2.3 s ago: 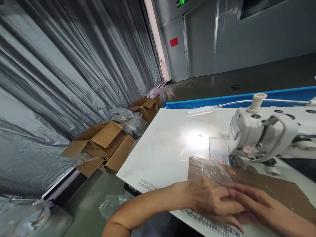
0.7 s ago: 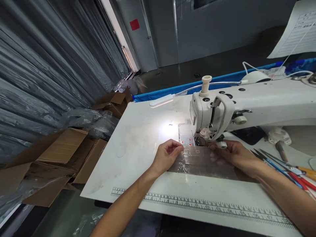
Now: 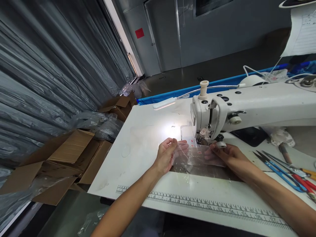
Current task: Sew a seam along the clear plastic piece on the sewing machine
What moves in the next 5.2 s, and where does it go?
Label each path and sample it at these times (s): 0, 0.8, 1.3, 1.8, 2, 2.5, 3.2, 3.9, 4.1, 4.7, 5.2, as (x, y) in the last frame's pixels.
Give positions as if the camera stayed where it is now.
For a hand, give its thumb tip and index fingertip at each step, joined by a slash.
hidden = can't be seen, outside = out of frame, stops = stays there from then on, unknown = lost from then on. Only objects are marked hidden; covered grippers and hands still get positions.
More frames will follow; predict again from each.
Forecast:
clear plastic piece: (195, 157) (203, 153) (194, 159) (189, 159) (189, 159) (188, 157) (188, 158) (188, 156) (192, 158) stops
left hand: (179, 138)/(178, 144) (192, 154)/(193, 152) (190, 177)/(193, 154) (186, 158)/(180, 141) (186, 154)/(176, 138) (181, 154)/(177, 140) (181, 152)/(178, 140) (180, 148)/(177, 138) (187, 151)/(188, 148) (192, 154)/(197, 151) (192, 152)/(196, 148)
right hand: (210, 145)/(207, 152) (210, 144)/(217, 148) (199, 162)/(205, 163) (203, 163)/(194, 156) (203, 158)/(195, 152) (204, 161)/(194, 154) (211, 159)/(200, 154) (212, 169)/(199, 165) (211, 170)/(199, 165) (207, 167)/(195, 161) (205, 167)/(195, 161)

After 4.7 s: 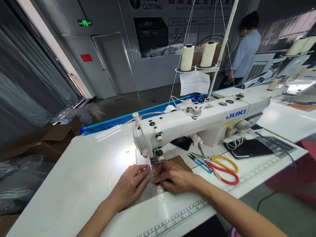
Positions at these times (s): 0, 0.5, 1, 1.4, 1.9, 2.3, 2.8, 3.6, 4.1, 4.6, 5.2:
clear plastic piece: (150, 184) (149, 182) (151, 183) (152, 184) (149, 178) (149, 178) (149, 178) (149, 179) (151, 180) (150, 180) (149, 176)
left hand: (146, 179)/(151, 173) (146, 176)/(150, 171) (146, 179)/(150, 173) (152, 184)/(153, 175) (153, 176)/(152, 166) (152, 175)/(152, 165) (152, 175)/(152, 166) (153, 176)/(153, 166) (154, 177)/(155, 173) (153, 183)/(155, 175) (153, 175)/(153, 168)
right hand: (161, 185)/(151, 184) (160, 186)/(151, 185) (164, 185)/(153, 186) (164, 186)/(155, 186) (161, 178)/(153, 176) (162, 179)/(153, 175) (164, 178)/(153, 175) (163, 178)/(154, 175) (163, 179)/(155, 177) (162, 179)/(154, 174) (163, 180)/(154, 173)

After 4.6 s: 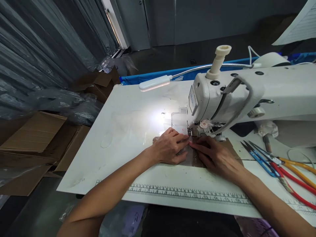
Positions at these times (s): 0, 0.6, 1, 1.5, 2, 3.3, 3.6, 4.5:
clear plastic piece: (184, 148) (183, 143) (183, 139) (184, 147) (185, 147) (184, 142) (183, 141) (183, 139)
left hand: (188, 153)/(189, 145) (188, 145)/(188, 137) (182, 139)/(184, 133) (186, 152)/(184, 153) (186, 154)/(186, 155) (183, 161)/(187, 156) (184, 159)/(186, 151) (186, 155)/(188, 139)
right hand: (199, 153)/(189, 145) (198, 154)/(189, 143) (200, 152)/(190, 141) (197, 162)/(193, 153) (198, 144)/(195, 143) (198, 148)/(189, 141) (197, 148)/(188, 140) (200, 148)/(191, 139)

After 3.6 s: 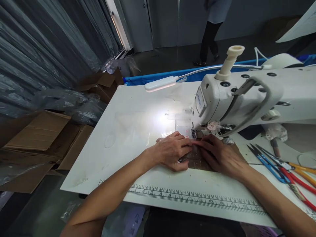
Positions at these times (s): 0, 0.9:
left hand: (188, 161)/(190, 152) (191, 156)/(192, 140)

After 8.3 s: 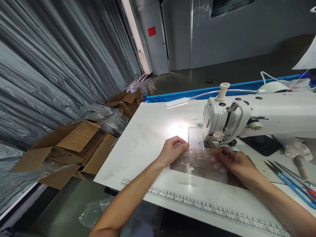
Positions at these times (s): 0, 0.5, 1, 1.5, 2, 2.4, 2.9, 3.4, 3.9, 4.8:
clear plastic piece: (203, 162) (202, 164) (220, 192) (208, 156) (199, 161) (198, 160) (199, 160) (198, 160) (201, 162) (199, 158)
left hand: (191, 146)/(186, 147) (188, 142)/(183, 145) (202, 182)/(196, 176) (195, 153)/(195, 147) (199, 160)/(194, 149) (194, 156)/(189, 145) (193, 155)/(189, 145) (193, 156)/(188, 146) (205, 161)/(204, 159) (205, 155)/(206, 146)
right hand: (213, 151)/(213, 159) (216, 150)/(214, 157) (234, 182)/(234, 188) (219, 161)/(233, 165) (210, 159)/(205, 156) (212, 164)/(203, 156) (216, 166)/(204, 158) (219, 171)/(205, 166) (220, 174)/(206, 169) (216, 166)/(205, 157)

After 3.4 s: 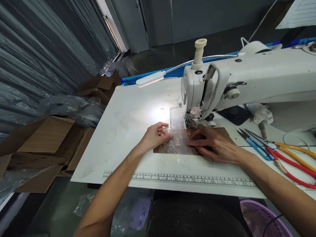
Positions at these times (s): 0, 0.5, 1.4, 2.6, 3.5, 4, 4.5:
clear plastic piece: (179, 140) (182, 141) (180, 138) (182, 139) (182, 134) stops
left hand: (174, 137)/(170, 128) (185, 140)/(185, 138) (185, 135)/(186, 125) (185, 141)/(185, 137) (186, 134)/(184, 126) (185, 146)/(186, 147) (185, 145)/(185, 145)
right hand: (198, 147)/(186, 145) (198, 149)/(187, 147) (195, 143)/(186, 136) (196, 143)/(187, 136) (200, 138)/(191, 132) (199, 134)/(192, 132) (199, 133)/(191, 130)

